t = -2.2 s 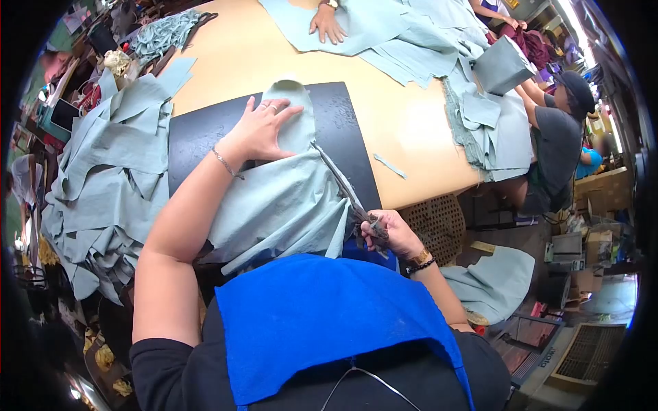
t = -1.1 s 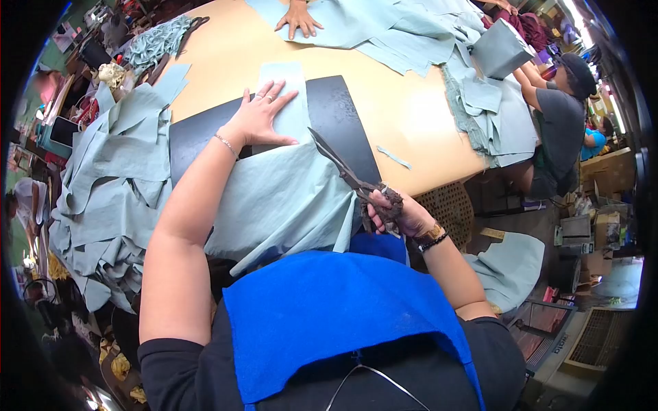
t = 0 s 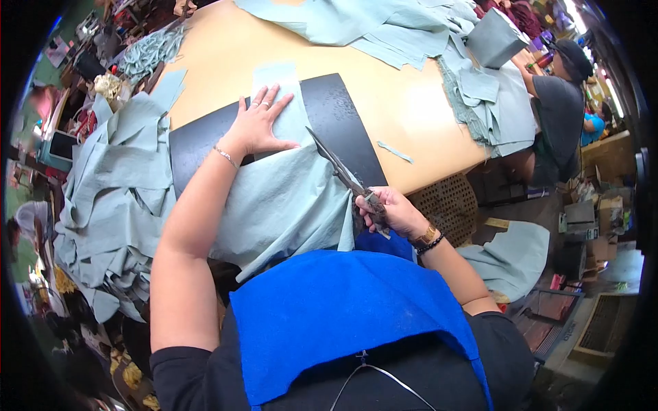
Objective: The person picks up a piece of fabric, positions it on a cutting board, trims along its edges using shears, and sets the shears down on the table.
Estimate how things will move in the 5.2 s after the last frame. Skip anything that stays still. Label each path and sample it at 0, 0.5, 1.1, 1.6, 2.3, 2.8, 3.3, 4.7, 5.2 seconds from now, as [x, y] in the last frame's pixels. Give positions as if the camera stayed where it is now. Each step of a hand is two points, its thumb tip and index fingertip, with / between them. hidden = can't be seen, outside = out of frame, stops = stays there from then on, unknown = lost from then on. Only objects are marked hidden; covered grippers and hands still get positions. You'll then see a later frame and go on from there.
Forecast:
pale green fabric piece: [286, 189] [292, 191] [299, 194] [300, 200] hidden hidden [309, 209] [315, 208] [321, 209]

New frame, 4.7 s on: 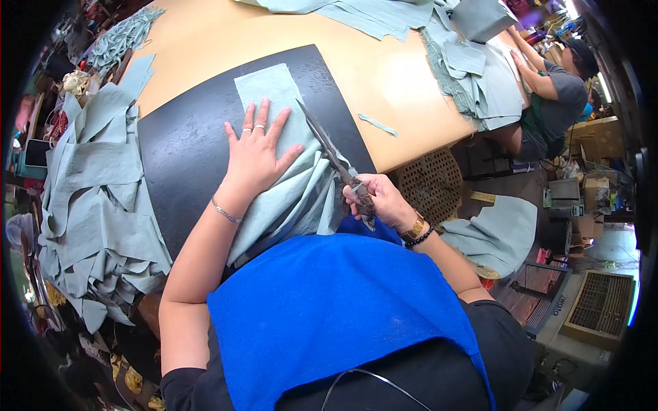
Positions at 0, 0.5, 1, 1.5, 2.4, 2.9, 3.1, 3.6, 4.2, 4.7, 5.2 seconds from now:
large metal shears: [342, 170] [343, 169] [346, 174] [343, 172] [344, 173] [343, 172] [343, 171] [371, 174] [378, 168] [373, 159] [377, 162]
pale green fabric piece: [293, 188] [300, 190] [302, 191] [303, 194] [301, 189] [303, 190] [295, 192] [274, 198] [267, 199] [261, 200] hidden
left hand: [299, 148]/[285, 110] [300, 153]/[289, 115] [303, 160]/[293, 121] [302, 172]/[298, 131] [296, 161]/[297, 127] [288, 166]/[300, 136] unknown
right hand: [342, 190]/[344, 198] [344, 189]/[350, 202] [346, 192]/[349, 205] [343, 193]/[345, 204] [341, 192]/[346, 205] [340, 193]/[341, 203] [339, 191]/[341, 201] [392, 185]/[390, 204] [404, 189]/[411, 194] [392, 180]/[396, 184] [396, 180]/[405, 188]

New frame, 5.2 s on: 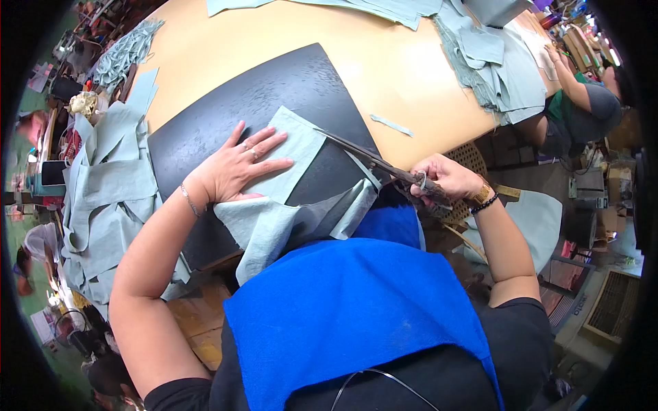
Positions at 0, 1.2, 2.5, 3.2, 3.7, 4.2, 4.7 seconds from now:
large metal shears: [389, 170] [375, 157] [357, 143] [352, 135] [413, 97] stops
pale green fabric piece: hidden hidden [266, 213] [259, 194] [255, 182] [297, 210] [287, 233]
right hand: [409, 190]/[420, 197] [395, 180]/[405, 182] [372, 161]/[384, 166] [368, 152]/[379, 156] [418, 112]/[416, 123] stops

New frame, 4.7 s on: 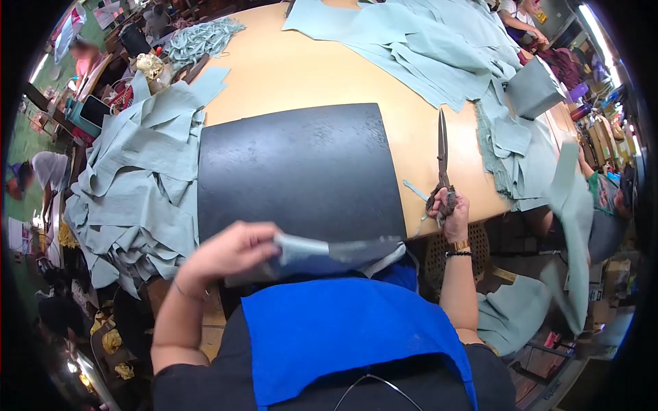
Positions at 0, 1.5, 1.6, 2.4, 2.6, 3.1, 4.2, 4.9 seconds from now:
large metal shears: [443, 175] [445, 171] [447, 173] [448, 171] [449, 172] [448, 170] [448, 174] [405, 255]
pale green fabric piece: [314, 255] [273, 97] [275, 94] [268, 90] [264, 95] [274, 89] [268, 108] [256, 107]
left hand: [277, 253]/[280, 249] [365, 132]/[371, 104] [375, 123]/[379, 109] [249, 115]/[244, 91] [331, 154]/[341, 127] [342, 119]/[348, 123] [316, 209]/[323, 185] [339, 145]/[329, 114]
right hand: [444, 188]/[439, 196] [444, 190]/[438, 192] [448, 185]/[441, 194] [444, 189]/[438, 188] [449, 185]/[441, 192] [443, 189]/[438, 189] [446, 187]/[439, 194] [413, 274]/[408, 285]

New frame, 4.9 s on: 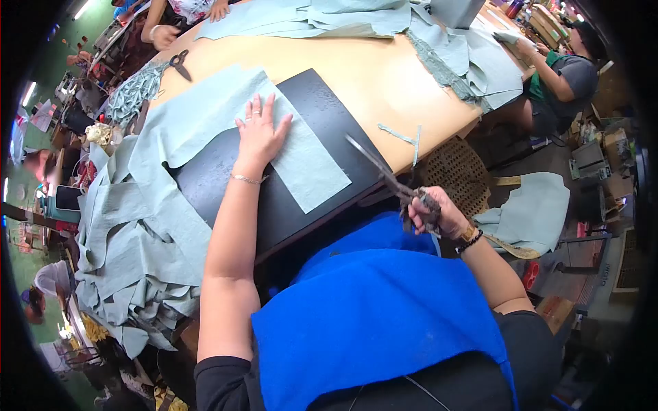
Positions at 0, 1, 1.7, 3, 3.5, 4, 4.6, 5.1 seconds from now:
large metal shears: [396, 185] [381, 199] [401, 197] [384, 200] [379, 195] [372, 190] [372, 186] [371, 182]
left hand: [291, 117]/[271, 95] [306, 152]/[276, 108] [314, 161]/[283, 111] [319, 158]/[281, 113] [322, 161]/[284, 114] [328, 165]/[292, 115] [322, 160]/[290, 114] unknown
right hand: [412, 199]/[414, 214] [426, 198]/[413, 225] [439, 193]/[426, 222] [396, 226]/[399, 230] [388, 219]/[392, 226] [381, 211]/[385, 220] [378, 202]/[380, 212] [377, 199]/[381, 210]

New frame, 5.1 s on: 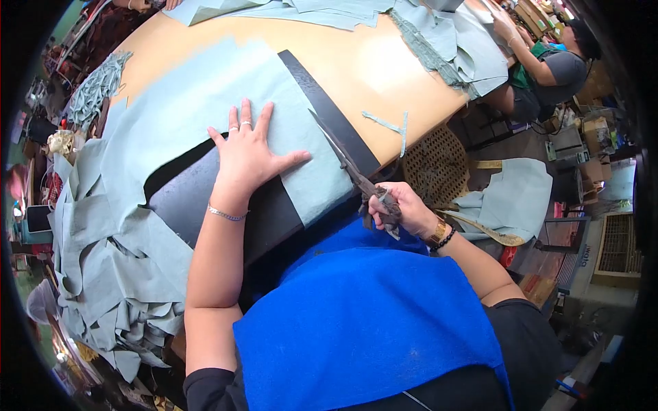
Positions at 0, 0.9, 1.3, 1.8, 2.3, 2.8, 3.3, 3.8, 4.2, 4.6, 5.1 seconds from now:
large metal shears: [360, 180] [358, 176] [354, 168] [356, 165] [359, 166] stops
pale green fabric piece: hidden hidden [178, 119] [185, 117] [185, 118] [186, 119] [188, 120] [190, 123] [191, 132] stops
right hand: [367, 199]/[371, 210] [364, 193]/[368, 206] [360, 182]/[363, 197] stops

